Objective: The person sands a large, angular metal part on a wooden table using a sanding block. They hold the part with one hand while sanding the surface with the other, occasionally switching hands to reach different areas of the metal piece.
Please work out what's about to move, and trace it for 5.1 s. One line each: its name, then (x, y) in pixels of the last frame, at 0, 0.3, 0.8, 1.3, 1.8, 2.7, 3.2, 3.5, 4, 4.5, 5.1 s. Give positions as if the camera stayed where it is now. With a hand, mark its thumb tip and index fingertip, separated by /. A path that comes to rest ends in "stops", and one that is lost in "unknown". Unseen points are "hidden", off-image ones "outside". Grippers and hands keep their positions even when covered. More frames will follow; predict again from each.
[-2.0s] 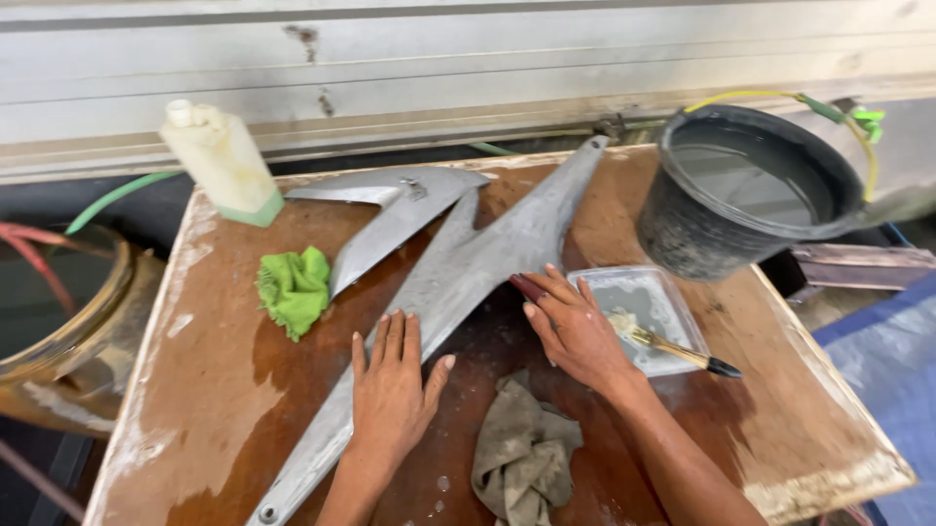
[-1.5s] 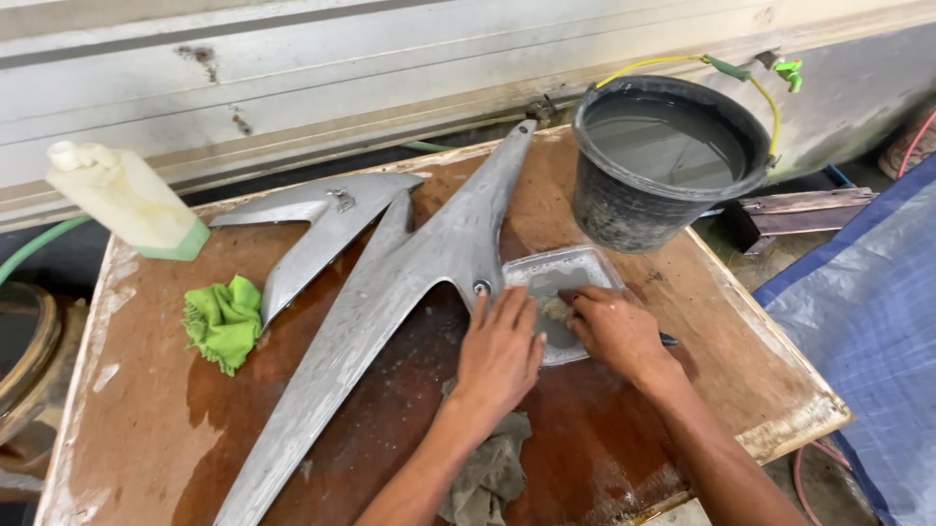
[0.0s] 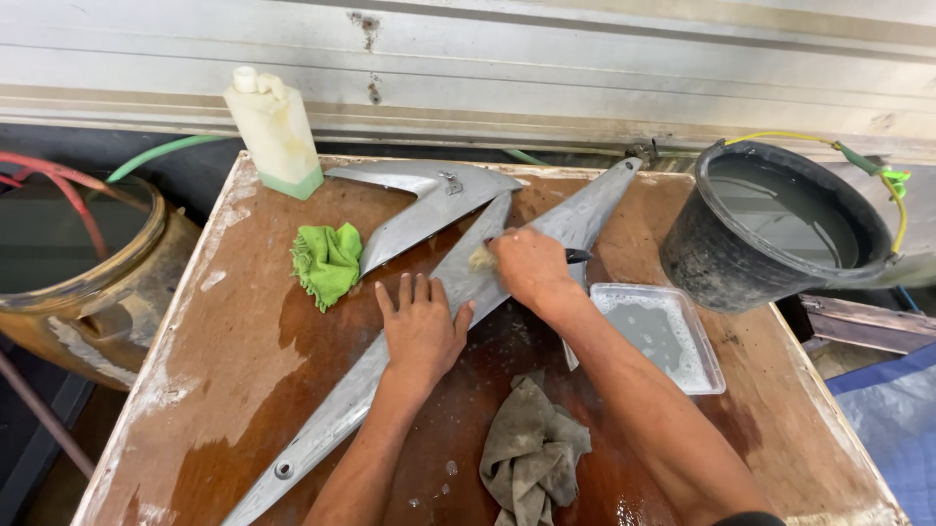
paintbrush with black-tipped wooden handle: (529, 257) (515, 264) (485, 303) (504, 297) (565, 285) (701, 344) (594, 271) (513, 278) (421, 345) (389, 375) (505, 287)
small maroon sanding block: hidden hidden (442, 305) (483, 284) (524, 263) (659, 313) (555, 246) hidden hidden hidden (466, 273)
left hand: (467, 305)/(433, 280) (453, 332)/(412, 300) (445, 350)/(409, 312) (441, 357)/(412, 316) (488, 318)/(469, 279) (643, 359)/(619, 339) (506, 318)/(484, 273) (468, 340)/(439, 294) (380, 412)/(349, 362) (326, 468)/(296, 421) (412, 388)/(388, 345)
right hand: (507, 259)/(500, 259) (493, 268)/(492, 271) (469, 319)/(461, 316) (478, 306)/(470, 303) (532, 292)/(535, 278) (661, 345)/(668, 332) (565, 278)/(561, 259) (496, 286)/(481, 278) (412, 348)/(396, 356) (389, 367)/(357, 373) (487, 289)/(476, 281)

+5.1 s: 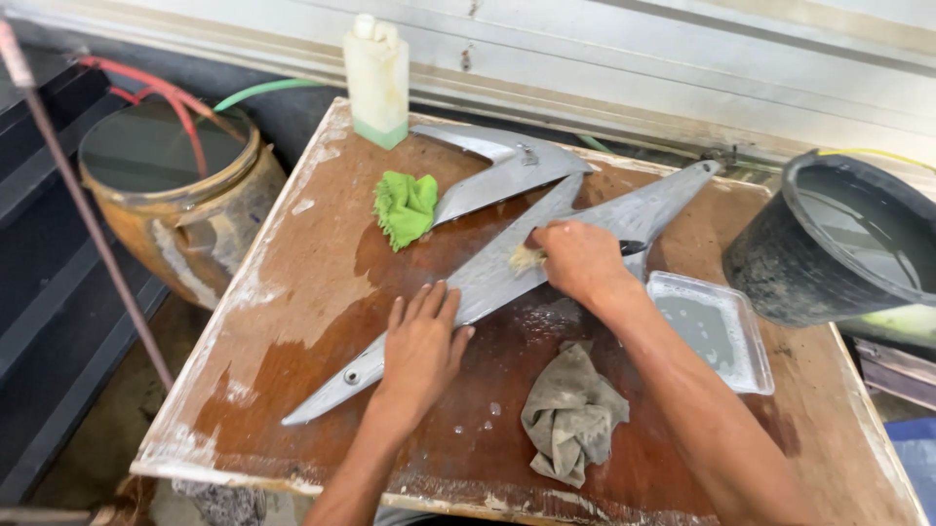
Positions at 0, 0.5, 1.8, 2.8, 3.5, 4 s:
paintbrush with black-tipped wooden handle: (576, 253) (652, 247) (714, 273) (731, 351) (741, 361) (741, 361)
small maroon sanding block: (535, 240) (611, 229) (683, 251) (703, 317) (585, 258) (565, 252)
left hand: (470, 333)/(454, 291) (549, 295)/(537, 249) (575, 275)/(562, 224) (691, 355)/(655, 350) (541, 291)/(503, 244) (516, 264)/(490, 243)
right hand: (553, 258)/(543, 249) (620, 256)/(616, 241) (680, 278)/(682, 268) (696, 342)/(705, 338) (573, 279)/(579, 280) (555, 272)/(561, 265)

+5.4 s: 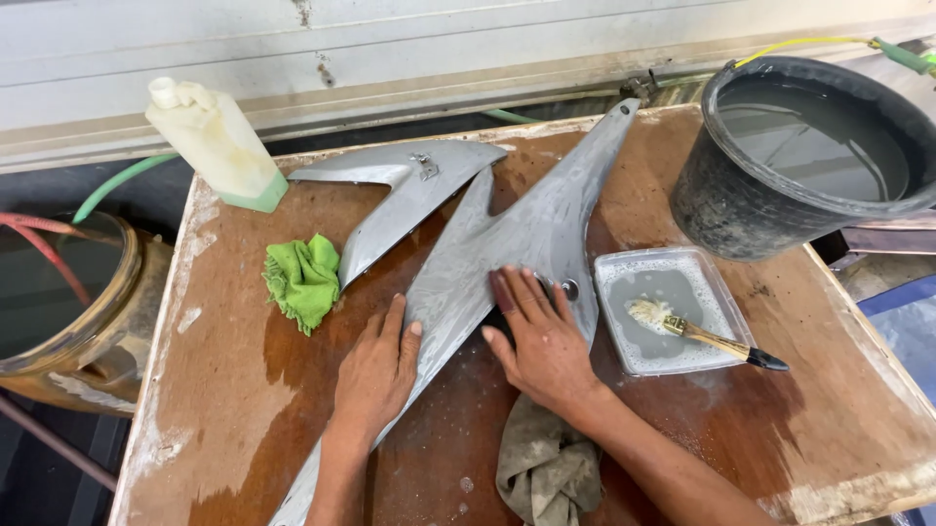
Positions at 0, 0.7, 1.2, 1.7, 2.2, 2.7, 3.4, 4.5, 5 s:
small maroon sanding block: (502, 291) (476, 303) (502, 280) (480, 303) (500, 277) (487, 299) (480, 309) stops
right hand: (486, 330)/(501, 272) (472, 339)/(470, 291) (491, 316)/(496, 270) (471, 343)/(467, 294) (489, 311)/(494, 268) (475, 337)/(479, 284) (471, 348)/(471, 295) (477, 343)/(469, 296) (473, 349)/(461, 302)

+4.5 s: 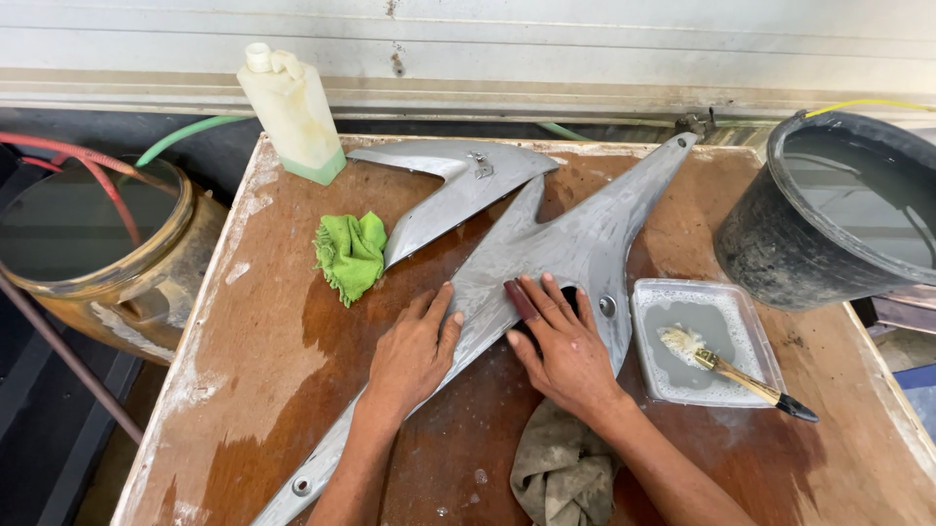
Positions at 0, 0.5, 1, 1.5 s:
small maroon sanding block: (521, 301) (517, 306) (545, 274) (528, 284)
left hand: (456, 316)/(447, 288) (465, 326)/(451, 292) (475, 341)/(481, 306) (477, 340)/(477, 304)
right hand: (513, 337)/(512, 291) (509, 342)/(504, 296) (537, 299)/(545, 291) (522, 316)/(527, 300)

